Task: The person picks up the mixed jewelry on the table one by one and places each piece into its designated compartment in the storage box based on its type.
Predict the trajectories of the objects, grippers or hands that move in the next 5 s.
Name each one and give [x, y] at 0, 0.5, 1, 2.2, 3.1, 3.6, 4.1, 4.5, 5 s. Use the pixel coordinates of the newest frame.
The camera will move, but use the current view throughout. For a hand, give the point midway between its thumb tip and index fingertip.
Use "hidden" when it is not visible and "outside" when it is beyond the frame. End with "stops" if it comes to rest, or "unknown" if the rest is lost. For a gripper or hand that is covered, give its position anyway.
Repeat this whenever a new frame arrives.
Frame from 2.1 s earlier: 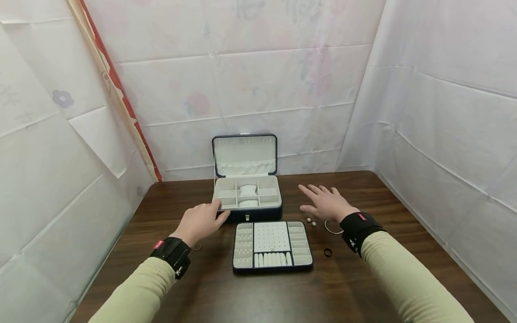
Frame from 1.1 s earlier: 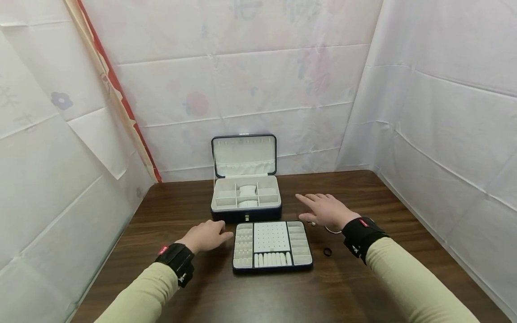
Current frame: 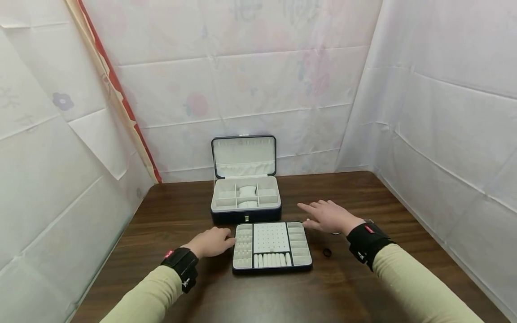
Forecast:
right hand: [294, 216] [298, 224] [303, 235] [315, 252] [319, 257] [320, 257] [319, 255] stops

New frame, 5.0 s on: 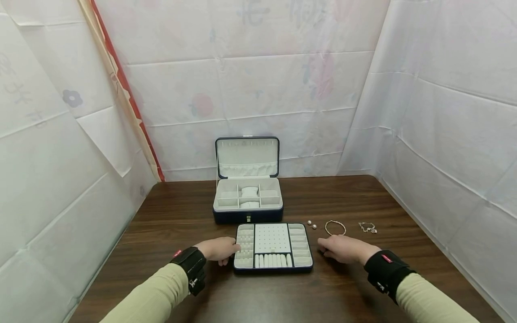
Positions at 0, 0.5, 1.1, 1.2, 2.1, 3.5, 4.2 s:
black ring: [326, 251] [325, 251] [324, 251] [324, 251] [322, 249] [306, 241] [296, 245]
right hand: [318, 255] [318, 255] [317, 255] [317, 255] [318, 253] [301, 244] [292, 248]

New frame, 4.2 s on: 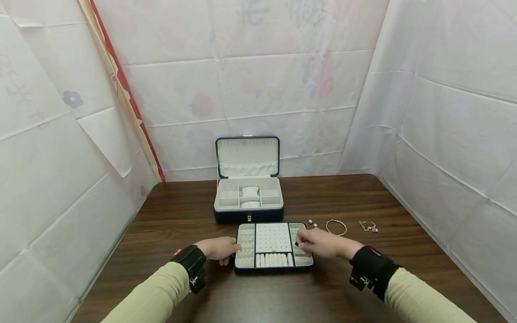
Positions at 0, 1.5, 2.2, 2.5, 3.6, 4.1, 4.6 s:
black ring: [296, 244] [287, 253] [287, 254] stops
right hand: [293, 247] [284, 256] stops

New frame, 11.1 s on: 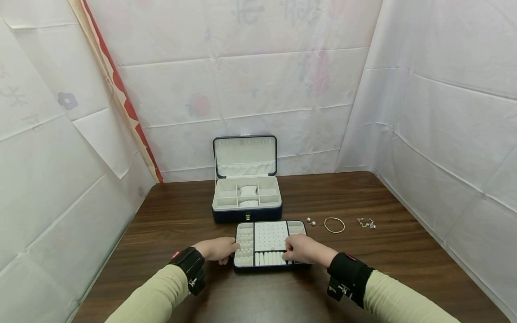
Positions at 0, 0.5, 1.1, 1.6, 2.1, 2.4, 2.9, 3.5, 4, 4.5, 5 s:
right hand: [282, 258] [281, 257] [280, 258] [281, 258] [282, 257] [282, 254] [286, 250] [291, 245] [297, 241] [302, 242] [302, 243]

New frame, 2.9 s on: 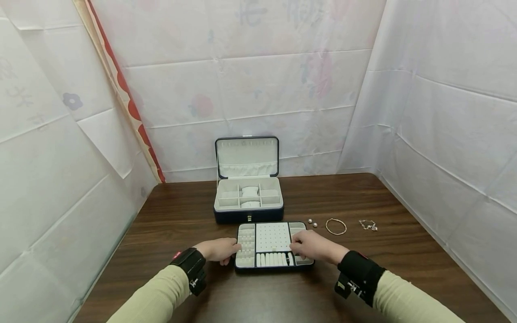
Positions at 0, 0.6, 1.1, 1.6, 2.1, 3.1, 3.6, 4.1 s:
right hand: [287, 251] [292, 246] [299, 242] [303, 243] stops

